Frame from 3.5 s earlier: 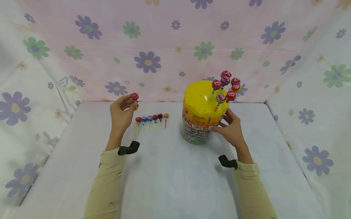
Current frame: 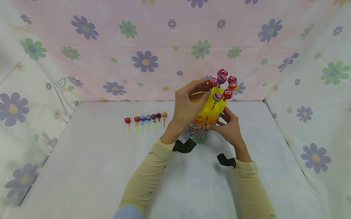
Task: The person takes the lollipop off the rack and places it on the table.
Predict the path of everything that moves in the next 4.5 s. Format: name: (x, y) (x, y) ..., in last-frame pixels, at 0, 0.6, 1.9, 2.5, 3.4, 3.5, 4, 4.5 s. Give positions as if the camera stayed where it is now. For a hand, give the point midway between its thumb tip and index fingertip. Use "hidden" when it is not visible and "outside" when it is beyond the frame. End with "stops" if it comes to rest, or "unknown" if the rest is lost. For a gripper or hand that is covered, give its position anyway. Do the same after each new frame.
red lollipop with green stick: (213, 83) (199, 79) (161, 123) stops
left hand: (206, 87) (194, 80) (157, 125) (159, 127) (173, 106) (179, 105) (209, 101) (211, 95)

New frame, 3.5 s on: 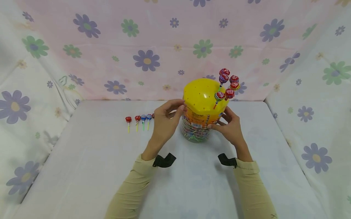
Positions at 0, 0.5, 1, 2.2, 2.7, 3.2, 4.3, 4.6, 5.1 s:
green lollipop with red stick: (219, 97) (219, 96) (220, 92) (156, 124) stops
purple lollipop with green stick: (223, 79) (223, 79) (223, 79) (223, 79) (223, 79) (223, 79) (224, 79) (224, 80) (201, 73)
left hand: (181, 105) (211, 101) (213, 94) (152, 125) (153, 126) (158, 112) (218, 83) (219, 82) (197, 75)

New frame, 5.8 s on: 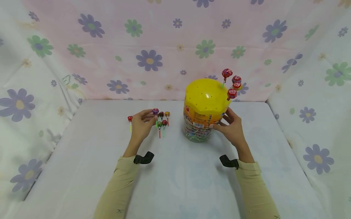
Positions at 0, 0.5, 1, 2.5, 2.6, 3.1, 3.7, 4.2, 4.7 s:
purple lollipop with green stick: (156, 112) (153, 124) stops
pink-red lollipop with yellow stick: (232, 94) (232, 94) (232, 94) (232, 93) (232, 93) (227, 88) (146, 98) (145, 122) (147, 126)
left hand: (152, 113) (150, 125) (151, 126) (226, 97) (227, 96) (223, 89) (144, 100) (141, 123) (144, 127)

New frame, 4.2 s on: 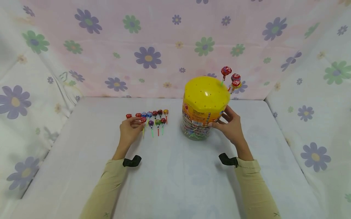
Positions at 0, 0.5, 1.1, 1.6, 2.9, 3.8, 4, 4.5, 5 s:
red lollipop with green stick: (226, 71) (226, 71) (226, 71) (226, 71) (226, 64) (137, 105) (133, 120) (136, 125) (140, 126)
left hand: (140, 121) (142, 125) (145, 113) (180, 91) (224, 66) (134, 105) (129, 120) (132, 126) (136, 127)

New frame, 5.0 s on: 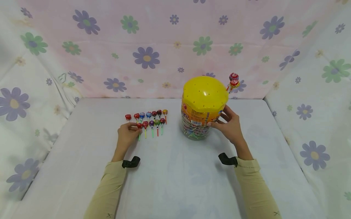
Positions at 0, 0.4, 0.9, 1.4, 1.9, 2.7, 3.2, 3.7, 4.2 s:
yellow-orange lollipop: (234, 84) (234, 84) (234, 84) (234, 84) (234, 84) (235, 83) (234, 76) (206, 76) (155, 88)
left hand: (136, 127) (134, 127) (134, 128) (139, 117) (180, 93) (232, 85) (233, 76) (202, 76) (153, 90)

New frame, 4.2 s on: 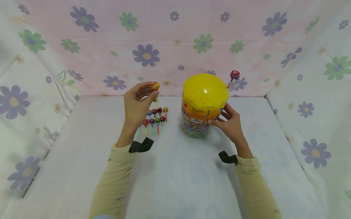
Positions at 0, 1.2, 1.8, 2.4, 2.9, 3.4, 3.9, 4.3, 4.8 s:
yellow-orange lollipop: (155, 86) (132, 124) stops
purple lollipop with red stick: (235, 75) (235, 75) (235, 75) (235, 75) (235, 75) (235, 76) (238, 68) (215, 65) (145, 92)
left hand: (152, 88) (128, 124) (127, 124) (151, 98) (207, 83) (228, 76) (236, 70) (210, 67) (143, 93)

